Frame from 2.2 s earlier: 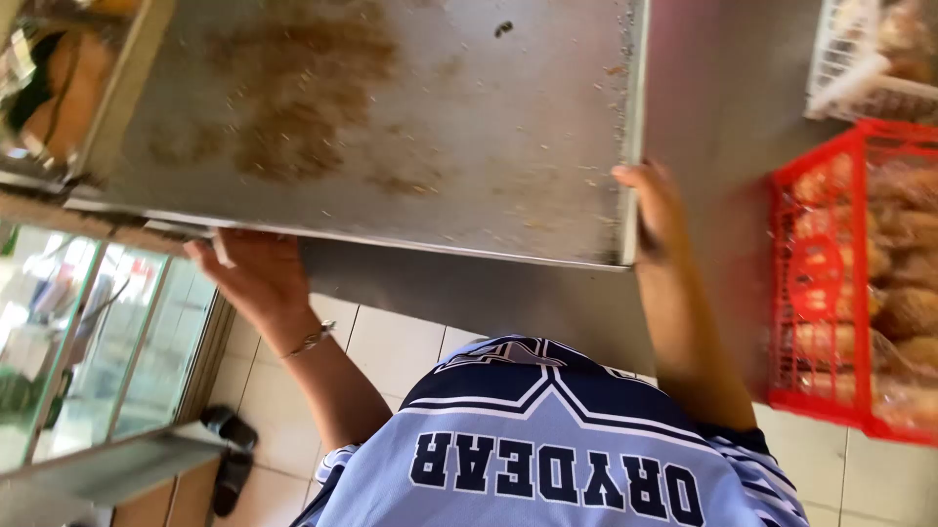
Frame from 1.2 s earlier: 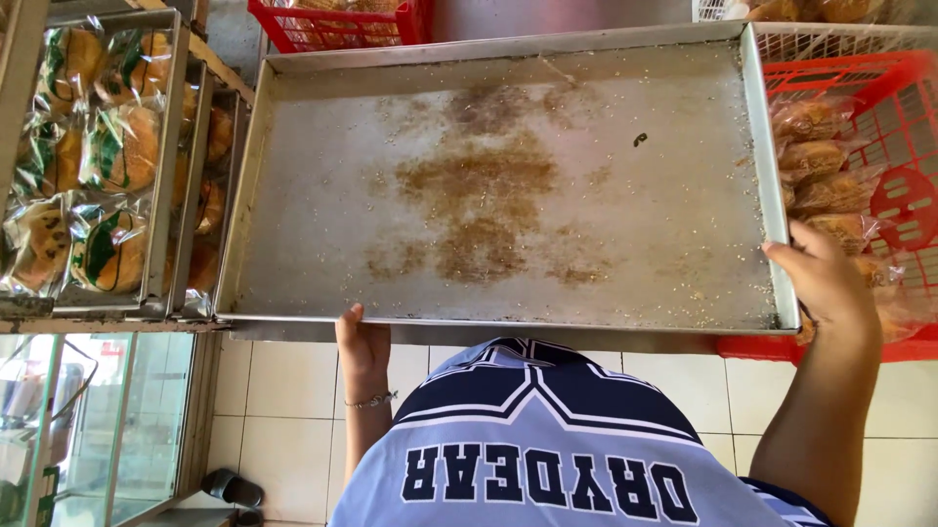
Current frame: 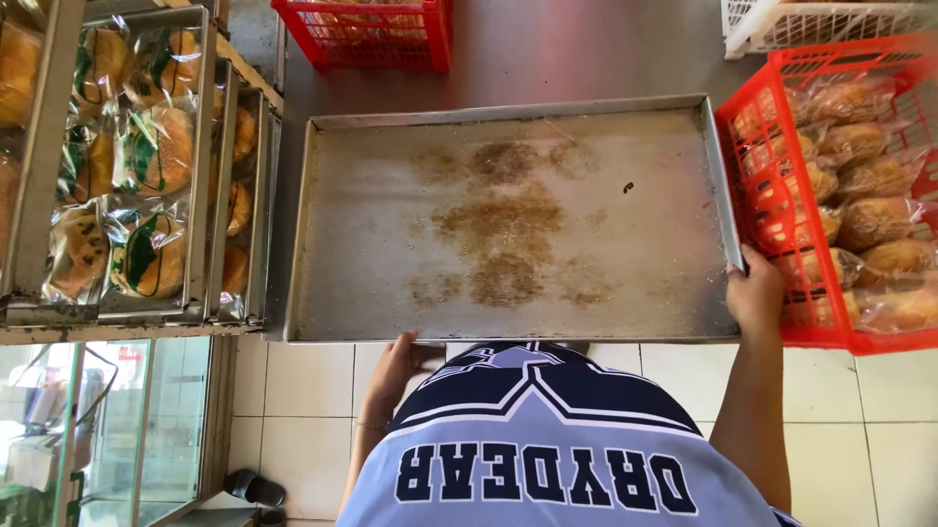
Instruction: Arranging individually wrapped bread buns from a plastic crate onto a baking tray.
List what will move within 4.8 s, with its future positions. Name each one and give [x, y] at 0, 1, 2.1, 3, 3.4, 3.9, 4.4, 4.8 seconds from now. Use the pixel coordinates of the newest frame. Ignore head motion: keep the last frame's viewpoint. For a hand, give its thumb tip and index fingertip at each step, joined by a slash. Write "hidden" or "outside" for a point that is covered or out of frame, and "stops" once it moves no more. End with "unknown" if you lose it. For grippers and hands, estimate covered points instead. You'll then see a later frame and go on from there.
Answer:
metal baking tray: [506, 222] [485, 226] [503, 219] stops
wrapped bread bun: [897, 261] [897, 261] [897, 261] [840, 288] [871, 271] [792, 244] [636, 183] [643, 148]
left hand: [410, 334]/[434, 346] [533, 154]/[532, 127] [372, 451]/[369, 423] [326, 382]/[284, 394] [267, 319]/[216, 353] [717, 281]/[723, 245] [650, 207]/[603, 188] [644, 180]/[613, 147]
right hand: [735, 272]/[741, 249] [692, 281]/[705, 256] [865, 334]/[834, 289] [913, 288]/[882, 270] outside/[930, 259] [899, 258]/[908, 251] [678, 274]/[697, 242] [712, 325]/[703, 296]

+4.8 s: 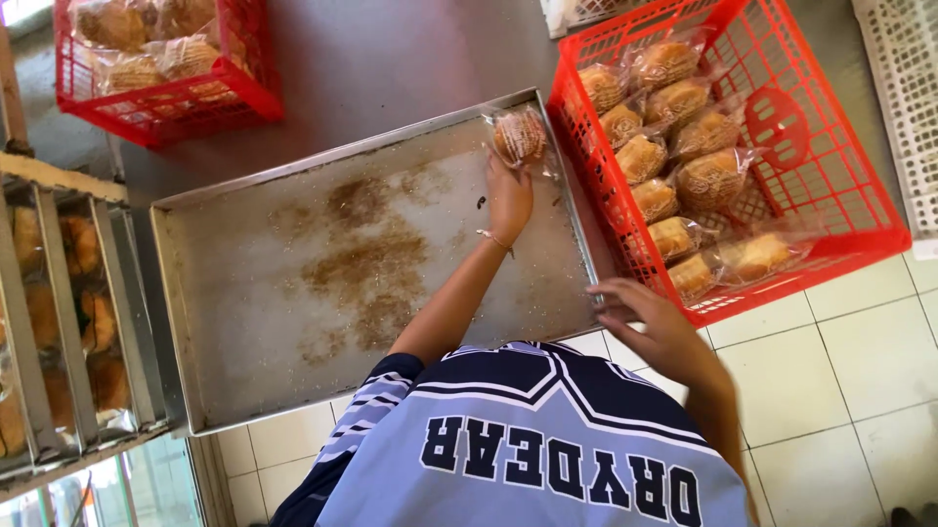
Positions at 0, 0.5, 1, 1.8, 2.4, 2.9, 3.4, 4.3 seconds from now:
wrapped bread bun: [758, 256] [758, 256] [756, 246] [806, 211] [595, 231] [534, 257] [521, 255] [541, 190]
left hand: [527, 170]/[487, 145] [523, 162]/[482, 130] [534, 183]/[509, 136] [645, 193]/[641, 156] [544, 196]/[545, 208] [497, 245]/[492, 265] [494, 246]/[491, 261] [539, 232]/[535, 197]
right hand: [599, 319]/[588, 289] [799, 240]/[777, 200] [787, 222]/[804, 189] [850, 181]/[850, 177] [632, 205]/[636, 209] [569, 254]/[573, 270] [532, 287]/[512, 248] [540, 215]/[562, 178]

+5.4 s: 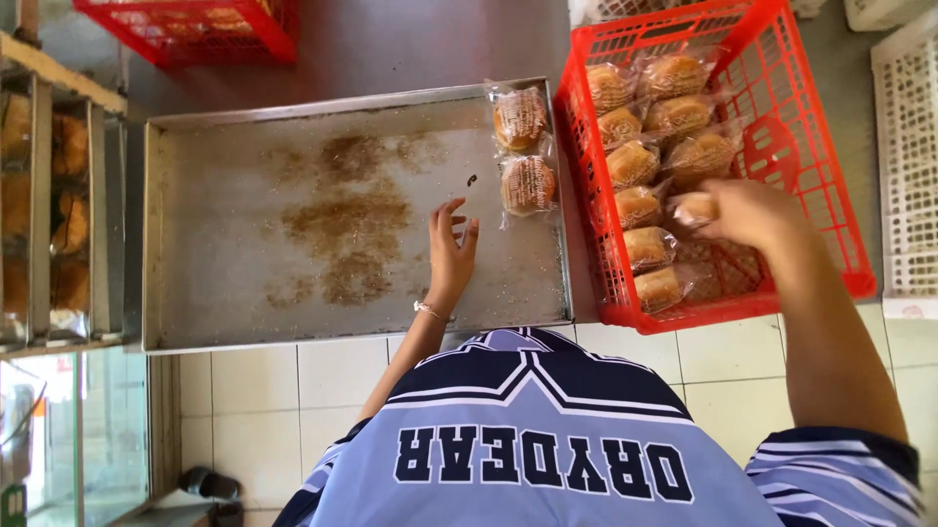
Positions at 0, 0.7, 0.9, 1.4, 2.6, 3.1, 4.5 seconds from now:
wrapped bread bun: [695, 209] [540, 234] [521, 251] [531, 251] [532, 260] stops
wrapped bread bun: [701, 155] [701, 155] [701, 155] [701, 155] [700, 174] [725, 184] [630, 199]
left hand: [477, 223]/[464, 201] [546, 260]/[507, 195] [524, 259]/[493, 223] [525, 260]/[503, 247] [515, 252]/[493, 227] [504, 249]/[487, 225] [504, 258]/[517, 217]
right hand: [710, 237]/[714, 205] [554, 251]/[567, 188] [619, 217]/[632, 156] [761, 119]/[764, 93] [715, 203]/[727, 165] [749, 187]/[755, 159] [697, 198]/[698, 184]

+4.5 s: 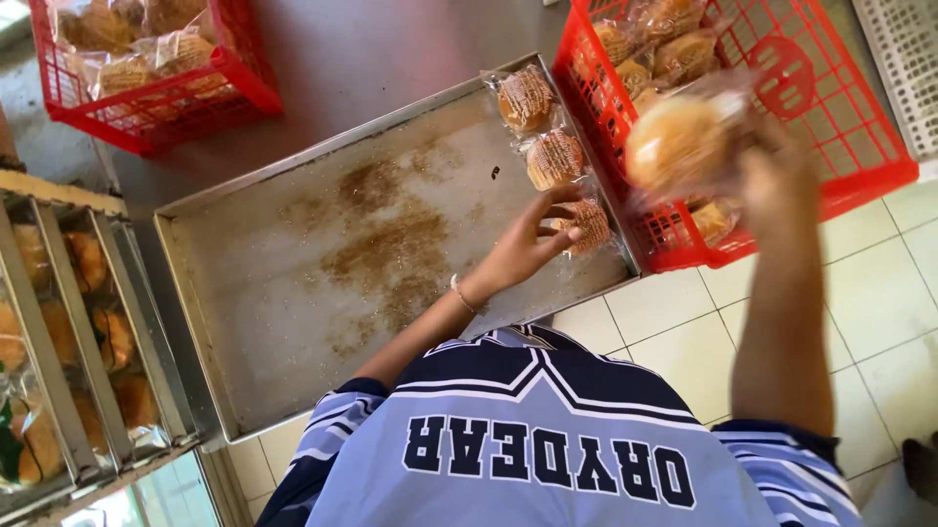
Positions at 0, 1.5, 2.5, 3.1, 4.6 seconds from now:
wrapped bread bun: [682, 143] [463, 127] [462, 135] stops
wrapped bread bun: [686, 57] [686, 57] [692, 66] [671, 66] [608, 89]
left hand: [576, 233]/[574, 190] [473, 131]/[432, 112] [676, 63]/[675, 46] [646, 61]/[646, 59] [581, 100]/[553, 80]
right hand: [750, 125]/[743, 112] [519, 290]/[528, 265] [749, 97]/[744, 79] [717, 52]/[705, 39] [659, 126]/[654, 122]

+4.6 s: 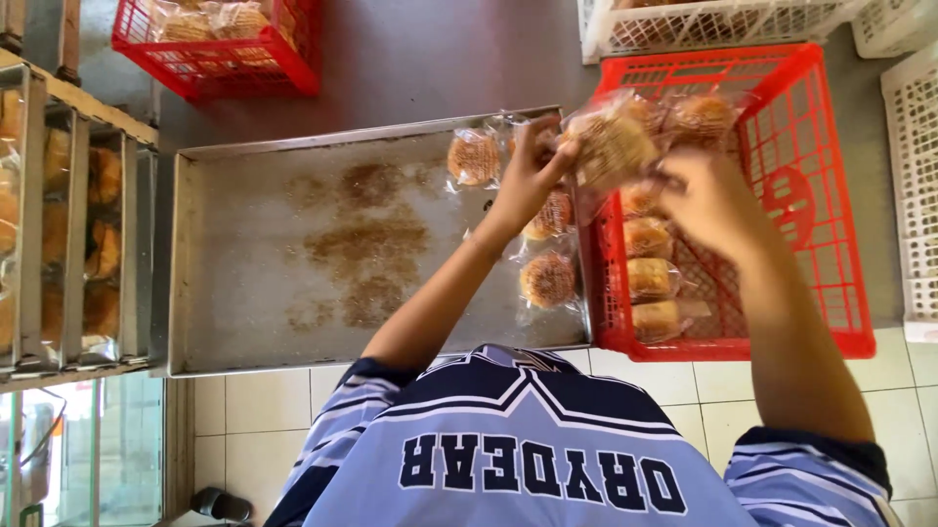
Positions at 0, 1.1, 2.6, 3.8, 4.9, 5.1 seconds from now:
wrapped bread bun: [611, 143] [479, 213] [486, 195] stops
wrapped bread bun: [701, 117] [701, 117] [714, 115] [759, 74] [667, 153] [581, 221]
left hand: [577, 147]/[562, 122] [472, 234]/[451, 211] [682, 120]/[690, 90] [731, 95]/[726, 42] [630, 112]/[637, 102] [552, 184]/[561, 163]
right hand: [648, 190]/[646, 186] [500, 261]/[511, 240] [721, 141]/[736, 114] [815, 77]/[787, 84] [720, 175]/[724, 148] [617, 245]/[637, 216]

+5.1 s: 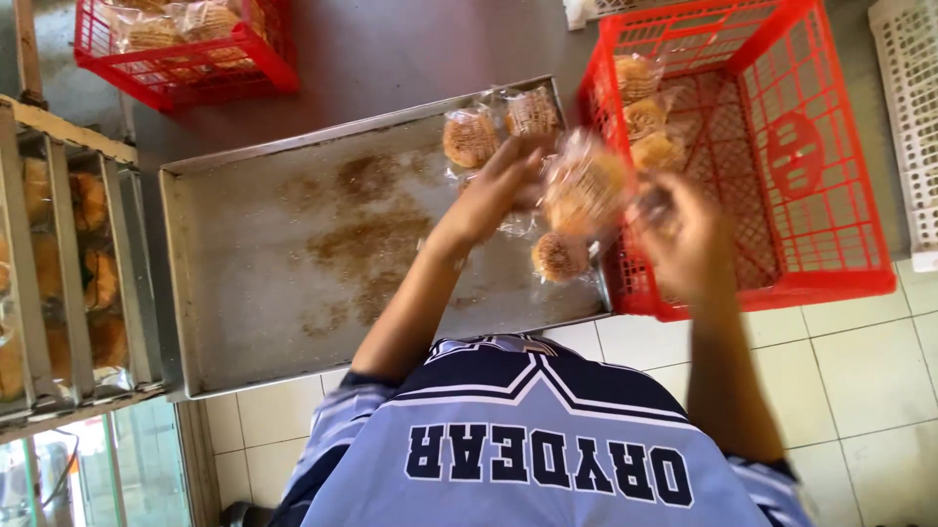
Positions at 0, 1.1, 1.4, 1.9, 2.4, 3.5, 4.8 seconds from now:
wrapped bread bun: [558, 256] [558, 256] [558, 256] [567, 216] stops
wrapped bread bun: [583, 190] [498, 251] [506, 255] [512, 236] [520, 224] [504, 221] [504, 221]
wrapped bread bun: [676, 265] [676, 265] [676, 265] [676, 265] [676, 265] [688, 268] [730, 237]
left hand: [550, 156]/[554, 134] [511, 276]/[501, 219] [525, 268]/[533, 221] [528, 257]/[541, 207] [541, 248]/[551, 183] [704, 269]/[705, 251] [575, 247]/[586, 232]
right hand: [621, 210]/[638, 179] [573, 301]/[576, 279] [641, 278]/[644, 261] [558, 255]/[565, 231] [629, 281]/[610, 257] [697, 264]/[691, 259] [786, 213]/[782, 210]

